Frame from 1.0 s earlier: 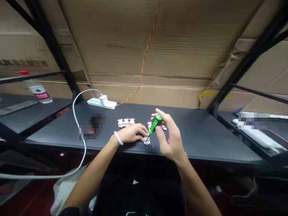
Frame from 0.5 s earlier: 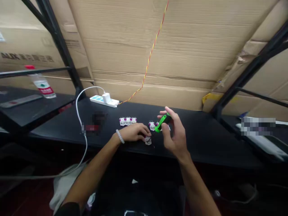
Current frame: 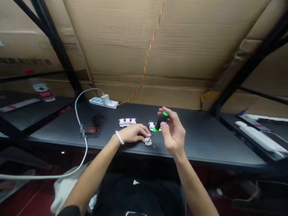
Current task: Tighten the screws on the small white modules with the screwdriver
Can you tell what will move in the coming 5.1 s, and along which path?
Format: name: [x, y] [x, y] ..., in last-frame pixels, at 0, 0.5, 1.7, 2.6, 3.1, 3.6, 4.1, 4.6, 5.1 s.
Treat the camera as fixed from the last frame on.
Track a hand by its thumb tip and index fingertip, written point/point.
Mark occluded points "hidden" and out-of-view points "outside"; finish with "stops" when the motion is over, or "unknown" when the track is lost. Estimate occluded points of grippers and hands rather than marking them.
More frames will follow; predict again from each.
right hand: [159, 123]/[161, 109] [159, 123]/[165, 110] [160, 122]/[164, 108] [162, 122]/[164, 106] [163, 123]/[166, 105] [162, 124]/[164, 107] [161, 126]/[166, 109] stops

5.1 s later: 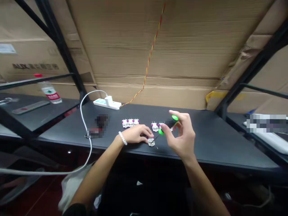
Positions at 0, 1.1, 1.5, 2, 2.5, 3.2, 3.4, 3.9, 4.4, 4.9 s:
green and black screwdriver: [166, 127] [164, 126] [165, 125] [172, 123] [176, 123] [193, 120] [194, 119] [195, 120] stops
left hand: [150, 144]/[155, 140] [150, 144]/[155, 140] [150, 144]/[155, 140] [148, 143]/[154, 138] [152, 148]/[159, 143] [154, 148]/[162, 142] [154, 148]/[162, 146] [153, 148]/[157, 149] [153, 143]/[156, 144] [147, 136]/[150, 136]
right hand: [163, 125]/[168, 110] [167, 127]/[171, 107] [166, 125]/[172, 107] [170, 122]/[179, 106] [172, 118]/[182, 110] [188, 114]/[202, 106] [190, 113]/[205, 106] [191, 113]/[205, 106] [192, 113]/[206, 107] [193, 113]/[207, 106]

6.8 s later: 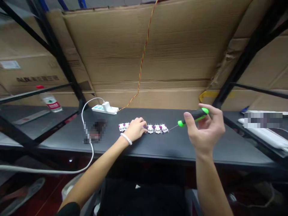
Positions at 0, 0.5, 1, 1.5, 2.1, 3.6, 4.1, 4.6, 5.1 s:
green and black screwdriver: [188, 120] [187, 120] [164, 124] [161, 127] [159, 128] [155, 128] [153, 127] stops
small white and purple module: [133, 126] [133, 128] [144, 143] stops
left hand: [146, 128]/[146, 128] [132, 132]/[135, 126] [144, 150]/[144, 142] [148, 149]/[149, 139] stops
right hand: [183, 113]/[197, 106] [182, 114]/[195, 106] [164, 121]/[168, 109] [160, 125]/[164, 113] [156, 128]/[160, 113] [154, 126]/[157, 115] [152, 124]/[154, 114] [153, 123]/[151, 112] [155, 123]/[151, 110]

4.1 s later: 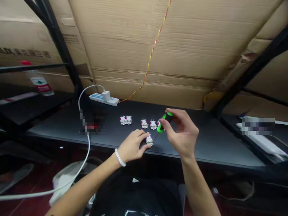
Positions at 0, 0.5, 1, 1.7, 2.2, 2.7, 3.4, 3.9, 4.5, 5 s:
right hand: [161, 120]/[165, 111] [163, 120]/[162, 108] [165, 120]/[162, 105] [161, 119]/[160, 106] [163, 120]/[161, 107] [162, 119]/[159, 105] [165, 119]/[162, 102] [161, 119]/[157, 104] stops

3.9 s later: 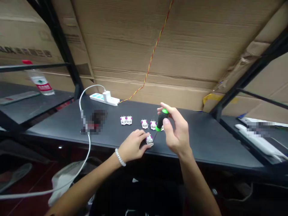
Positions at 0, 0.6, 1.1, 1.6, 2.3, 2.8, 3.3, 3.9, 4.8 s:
green and black screwdriver: [160, 124] [161, 123] [162, 123] [162, 123] [162, 123] [162, 123] [167, 123] [177, 124] [178, 125]
left hand: [151, 146]/[151, 138] [150, 146]/[151, 137] [150, 146]/[151, 137] [151, 146]/[151, 137] [151, 146]/[151, 137] [150, 146]/[151, 137] [150, 146]/[151, 137] [147, 139]/[151, 142] [147, 139]/[147, 144]
right hand: [162, 119]/[159, 105] [162, 118]/[160, 104] [164, 118]/[160, 104] [159, 120]/[161, 106] [163, 120]/[163, 105] [161, 119]/[162, 106] [166, 118]/[170, 102] [176, 120]/[183, 105] [178, 121]/[184, 106]

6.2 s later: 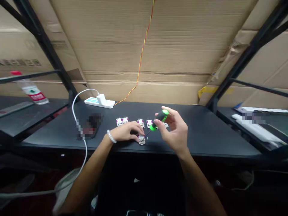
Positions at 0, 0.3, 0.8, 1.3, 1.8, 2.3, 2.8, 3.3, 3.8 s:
green and black screwdriver: [156, 123] [155, 125] [154, 125] [147, 126] [144, 125] [144, 126] [144, 123] stops
right hand: [154, 121]/[160, 108] [153, 123]/[159, 109] [152, 123]/[158, 109] [149, 129]/[148, 112] [145, 123]/[139, 113] [145, 121]/[142, 111] [148, 119]/[140, 107] [144, 121]/[142, 107] [147, 119]/[143, 105]

